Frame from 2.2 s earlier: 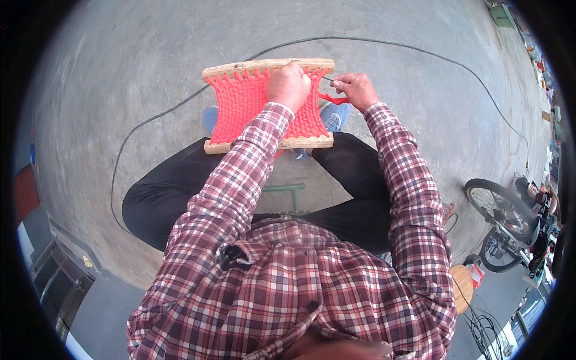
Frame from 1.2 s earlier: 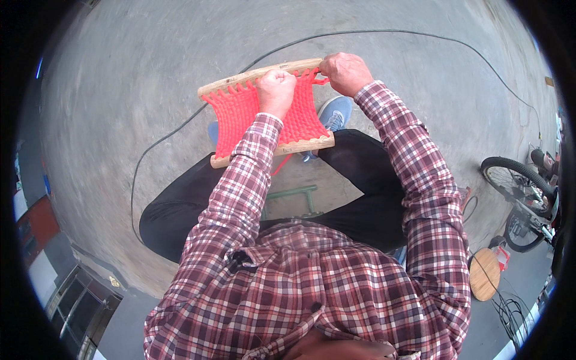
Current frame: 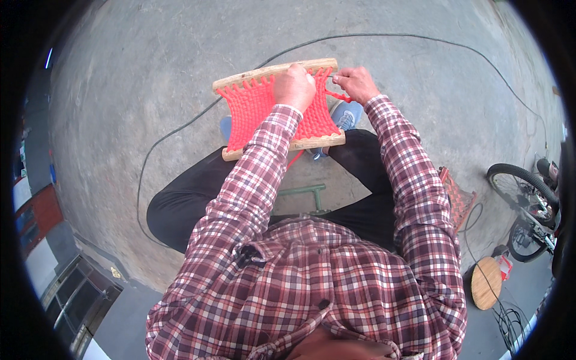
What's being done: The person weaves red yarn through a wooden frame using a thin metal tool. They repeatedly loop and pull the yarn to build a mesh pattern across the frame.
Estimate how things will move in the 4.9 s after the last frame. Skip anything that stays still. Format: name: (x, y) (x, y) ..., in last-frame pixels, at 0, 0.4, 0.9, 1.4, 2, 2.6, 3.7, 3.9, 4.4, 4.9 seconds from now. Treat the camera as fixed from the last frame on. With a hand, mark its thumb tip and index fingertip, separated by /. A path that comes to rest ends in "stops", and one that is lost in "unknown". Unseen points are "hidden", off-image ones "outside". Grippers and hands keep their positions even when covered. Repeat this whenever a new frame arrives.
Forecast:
wooden stool frame with red woven seat: (279, 109) (278, 109) (283, 107) (282, 105) (288, 106) (293, 109) (288, 97) (292, 96) (278, 96) (278, 96)
thin metal weaving needle: (327, 76) (323, 75) (318, 77) (317, 72) (305, 65) (303, 64) (231, 45) (192, 39) outside (352, 33)
red yarn strand: (339, 96) (331, 86) (342, 106) (340, 102) (345, 102) (343, 91) (279, 65) (258, 56) (318, 67) (355, 76)
left hand: (307, 75)/(302, 79) (303, 74)/(303, 76) (301, 75)/(300, 75) (304, 73)/(300, 73) (295, 66)/(285, 62) (289, 55)/(285, 61) (231, 41)/(243, 42) (187, 37)/(200, 34) outside (307, 47)/(307, 46)
right hand: (334, 77)/(337, 79) (333, 76)/(337, 78) (331, 81)/(331, 83) (326, 79)/(327, 85) (334, 76)/(335, 83) (338, 81)/(341, 78) (321, 113)/(326, 92) (322, 111)/(327, 92) (323, 28)/(313, 18) (368, 52)/(363, 54)

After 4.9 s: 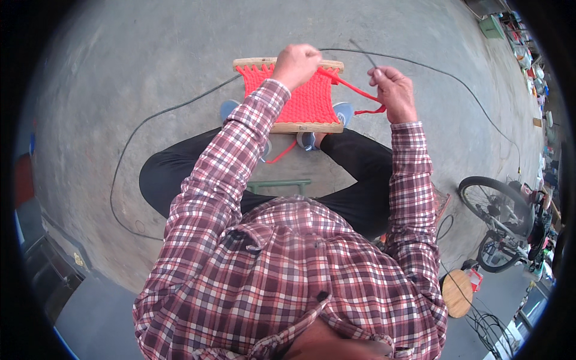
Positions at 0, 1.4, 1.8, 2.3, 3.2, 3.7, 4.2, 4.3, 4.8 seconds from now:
wooden stool frame with red woven seat: (288, 95) (294, 105) (296, 105) (295, 104) (297, 102) (296, 103) (288, 111) stops
thin metal weaving needle: (364, 54) (322, 76) (333, 75) (334, 75) (332, 75) (338, 85) (328, 89) stops
red yarn strand: (358, 91) (334, 87) (345, 86) (344, 85) (336, 80) (355, 113) (351, 118) stops
left hand: (322, 57)/(321, 56) (319, 90)/(317, 83) (324, 91)/(321, 84) (326, 100)/(323, 91) (331, 100)/(329, 93) (321, 102)/(315, 88) (313, 110)/(308, 94) stops
right hand: (375, 73)/(369, 73) (331, 75)/(335, 77) (349, 76)/(349, 74) (350, 72)/(352, 73) (341, 76)/(344, 78) (350, 90)/(346, 91) (340, 94)/(338, 95) stops

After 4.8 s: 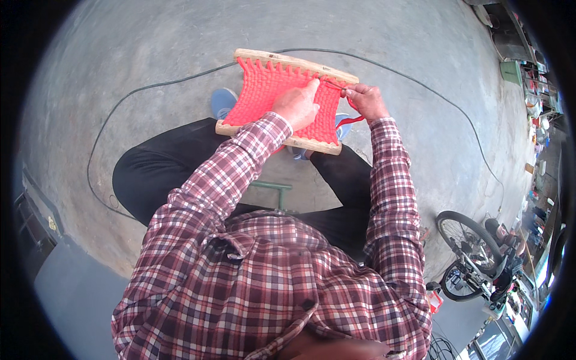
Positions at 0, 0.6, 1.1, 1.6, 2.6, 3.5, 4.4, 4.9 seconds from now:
thin metal weaving needle: (332, 85) (333, 81) (328, 75) (326, 76) (329, 77) (325, 74) (320, 60) (316, 51)
red yarn strand: (352, 118) (354, 111) (341, 85) (332, 76) (348, 118) (347, 108) (343, 79) (364, 75)
left hand: (316, 107)/(313, 84) (316, 104)/(314, 81) (305, 91)/(303, 75) (303, 77)/(302, 70) (305, 68)/(301, 69) (303, 67)/(297, 66) (289, 54)/(289, 51) (307, 45)/(301, 34)
right hand: (346, 92)/(342, 92) (347, 86)/(343, 90) (346, 81)/(344, 83) (340, 80)/(340, 81) (342, 90)/(343, 92) (342, 84)/(342, 83) (346, 87)/(353, 79) (318, 60)/(316, 59)

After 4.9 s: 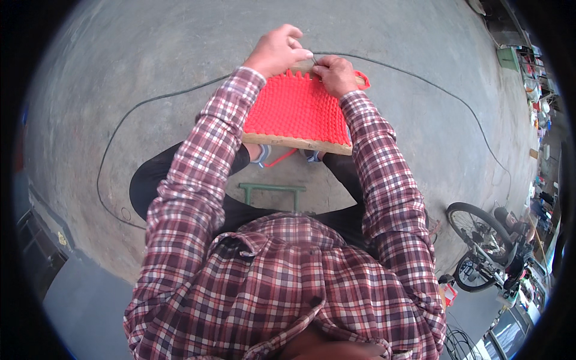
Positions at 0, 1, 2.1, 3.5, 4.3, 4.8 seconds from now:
thin metal weaving needle: (313, 59) (323, 54) (360, 22) (325, 78) (322, 80) (332, 89)
red yarn strand: (362, 79) (346, 78) (339, 62) (329, 85) (374, 84) (356, 123)
left hand: (304, 54)/(298, 44) (324, 65)/(325, 65) (342, 36)/(350, 43) (303, 88)/(309, 82) (310, 89)/(314, 84) (304, 80)/(298, 78)
right hand: (316, 68)/(314, 67) (358, 83)/(358, 78) (370, 41)/(355, 31) (338, 77)/(340, 81) (331, 77)/(333, 79) (342, 94)/(343, 97)

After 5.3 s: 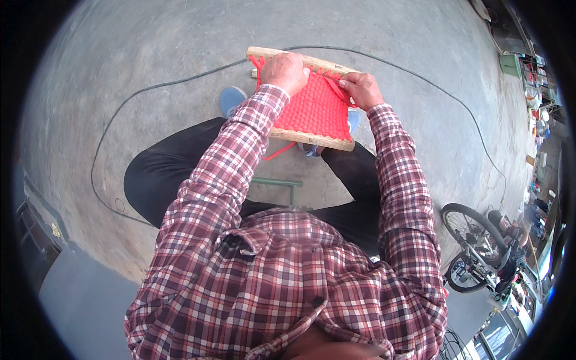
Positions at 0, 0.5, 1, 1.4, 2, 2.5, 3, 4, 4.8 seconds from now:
thin metal weaving needle: (328, 76) (328, 76) (325, 75) (321, 72) (324, 71) (323, 70) (320, 76) (321, 80) (308, 69)
red yarn strand: (340, 93) (339, 91) (337, 89) (336, 87) (340, 89) (347, 94) (346, 114) (345, 115) (325, 95)
left hand: (306, 71)/(297, 69) (306, 72)/(295, 69) (306, 70)/(295, 68) (297, 68)/(291, 69) (298, 72)/(291, 67) (297, 72)/(290, 69) (296, 72)/(289, 68) (298, 71)/(294, 68) (296, 59)/(291, 54)
right hand: (341, 82)/(340, 84) (342, 81)/(341, 81) (339, 80)/(340, 79) (339, 76)/(341, 77) (341, 68)/(341, 71) (336, 67)/(338, 70) (331, 82)/(331, 88) (335, 88)/(335, 94) (319, 80)/(320, 86)

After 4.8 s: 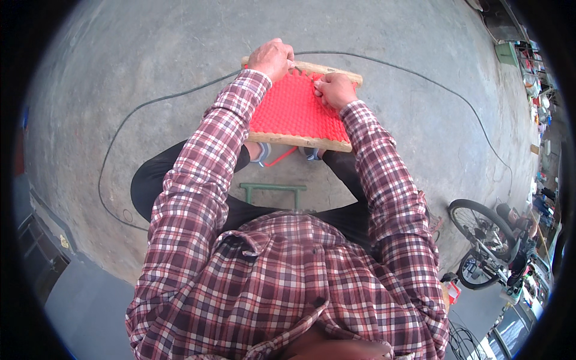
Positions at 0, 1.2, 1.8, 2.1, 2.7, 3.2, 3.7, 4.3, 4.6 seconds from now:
wooden stool frame with red woven seat: (296, 105) (301, 103) (300, 101) (300, 101) (302, 101) (306, 102) stops
thin metal weaving needle: (304, 74) outside (338, 20) (326, 28) (317, 72) (319, 70) (305, 71) (329, 79) (328, 79)
red yarn strand: (322, 98) (267, 52) (322, 56) (329, 74) (316, 71) (320, 74) (309, 77) (330, 77) (346, 92)
left hand: (291, 65)/(287, 61) (235, 11)/(242, 15) (344, 37)/(345, 47) (307, 40)/(306, 45) (281, 70)/(273, 73) (295, 80)/(297, 76) (297, 79)/(300, 73) stops
right hand: (315, 84)/(317, 90) (333, 71)/(336, 70) (336, 37)/(327, 33) (338, 44)/(332, 46) (332, 69)/(335, 71) (331, 68)/(334, 71) (312, 66)/(317, 68) (337, 82)/(341, 86) (338, 79)/(339, 84)

